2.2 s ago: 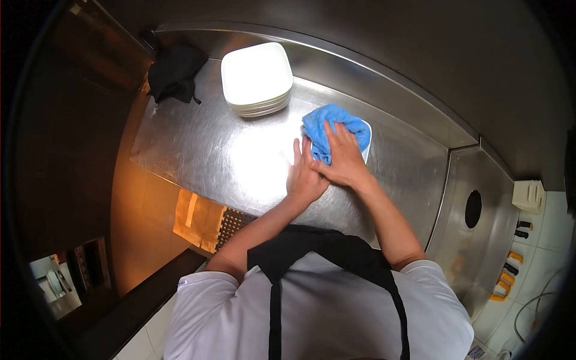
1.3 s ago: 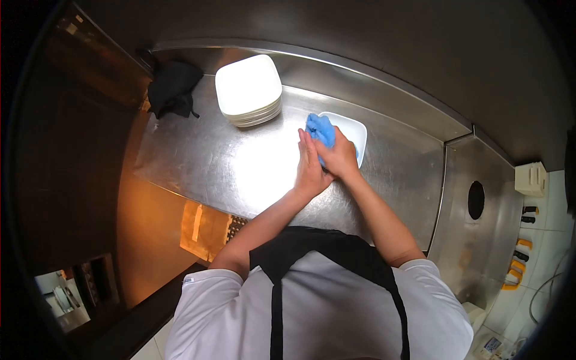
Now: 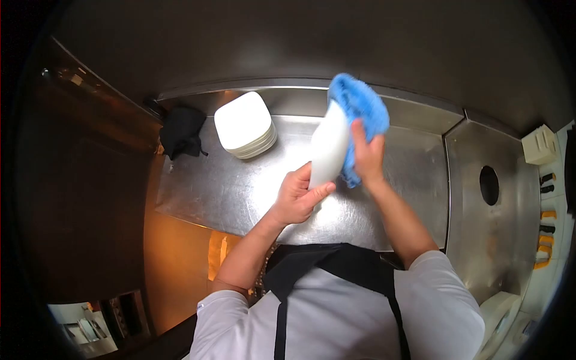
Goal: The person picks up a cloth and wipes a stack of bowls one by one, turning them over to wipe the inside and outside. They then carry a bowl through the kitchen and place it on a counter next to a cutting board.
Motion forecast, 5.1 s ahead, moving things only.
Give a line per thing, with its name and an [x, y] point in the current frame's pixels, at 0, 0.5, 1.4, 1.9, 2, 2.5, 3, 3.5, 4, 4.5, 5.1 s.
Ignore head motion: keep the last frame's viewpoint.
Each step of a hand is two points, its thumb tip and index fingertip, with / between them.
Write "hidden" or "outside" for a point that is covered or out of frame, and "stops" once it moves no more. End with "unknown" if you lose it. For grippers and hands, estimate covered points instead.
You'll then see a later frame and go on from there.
blue cloth: [362, 110] [311, 154] [370, 109] [348, 111] [332, 183] [339, 155] stops
white square bowl: [328, 147] [299, 122] [328, 143] [315, 123] [321, 124] [236, 119] hidden hidden hidden hidden hidden
stack of white square bowls: [245, 124] [245, 124] [245, 124] [245, 124] [245, 124] [245, 124] [249, 123] [273, 136] [334, 222] [371, 276] outside
left hand: [331, 183]/[334, 163] [305, 170]/[293, 143] [311, 165]/[310, 137] [330, 165]/[321, 140] [336, 167]/[336, 150] [241, 153]/[242, 142] [224, 124]/[209, 111] [242, 138]/[244, 118] [289, 225]/[299, 194] [338, 322]/[327, 260] outside
right hand: [345, 125]/[345, 111] [305, 186]/[306, 155] [352, 125]/[356, 110] [355, 110]/[337, 110] [338, 127]/[322, 129] [338, 153]/[351, 129] [286, 133]/[294, 115] [308, 129]/[289, 131] [380, 208]/[351, 206] [415, 244]/[378, 247] outside

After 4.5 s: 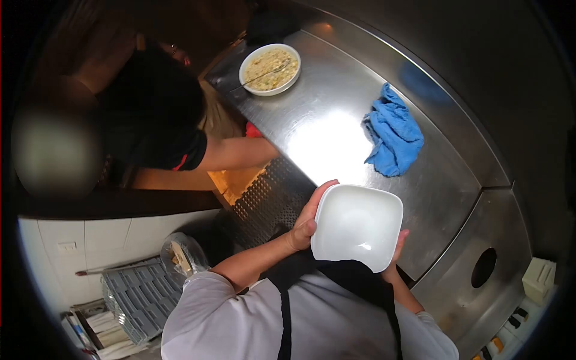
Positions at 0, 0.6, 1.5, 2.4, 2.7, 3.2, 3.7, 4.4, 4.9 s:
stack of white square bowls: [357, 227] [199, 272] [139, 214] [131, 125] [125, 105] [134, 75] [166, 25] outside outside
left hand: [310, 226]/[336, 182] [163, 291]/[171, 259] [120, 230]/[131, 216] [104, 128]/[115, 115] [105, 107]/[117, 95] [119, 76]/[132, 71] [152, 31]/[165, 30] outside outside
right hand: [407, 233]/[378, 213] [223, 257]/[214, 252] [140, 187]/[147, 196] [143, 110]/[142, 112] [137, 92]/[132, 96] [141, 63]/[143, 68] [172, 12]/[173, 14] outside outside

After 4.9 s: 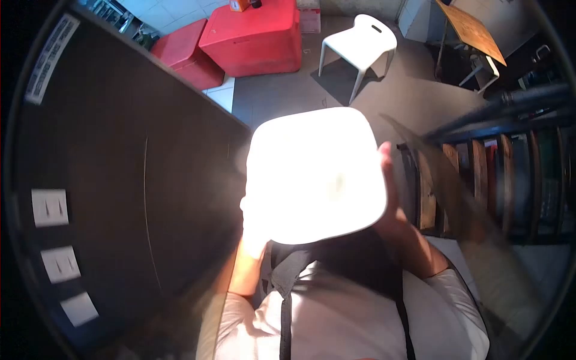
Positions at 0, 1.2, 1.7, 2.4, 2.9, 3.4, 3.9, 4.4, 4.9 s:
stack of white square bowls: [315, 175] outside [157, 14] [111, 77] [88, 94] [82, 122] [68, 145] [63, 163] [63, 171]
left hand: [245, 198]/[265, 164] outside/[177, 5] [146, 17]/[145, 31] [107, 81]/[110, 93] [82, 98]/[89, 108] [82, 136]/[88, 137] unknown
right hand: [363, 159]/[333, 150] outside [163, 2]/[159, 15] [108, 69]/[110, 81] [87, 86]/[89, 96] [75, 110]/[78, 118] [67, 137]/[71, 142] [62, 157]/[66, 164] [62, 162]/[66, 167]

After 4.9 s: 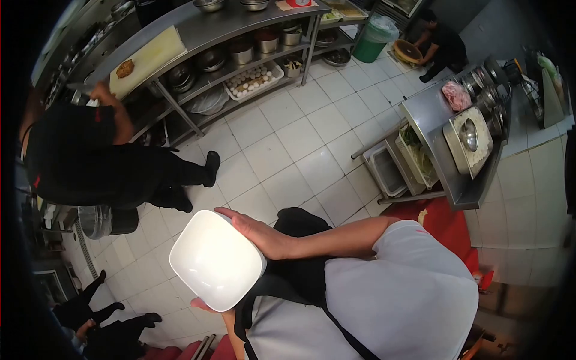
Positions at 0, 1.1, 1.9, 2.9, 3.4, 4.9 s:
stack of white square bowls: [217, 260] [225, 254] [228, 257] [226, 257] [228, 256] [215, 265]

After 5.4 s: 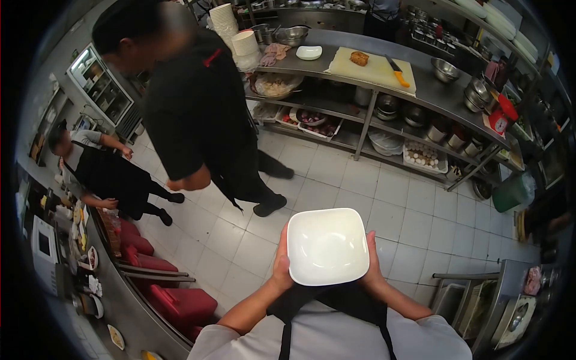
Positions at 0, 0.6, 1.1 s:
stack of white square bowls: [328, 247] [318, 122] [282, 62]
left hand: [284, 259]/[296, 222] [291, 111]/[291, 112] [264, 58]/[263, 60]
right hand: [371, 233]/[344, 229] [345, 117]/[326, 123] [300, 55]/[287, 63]

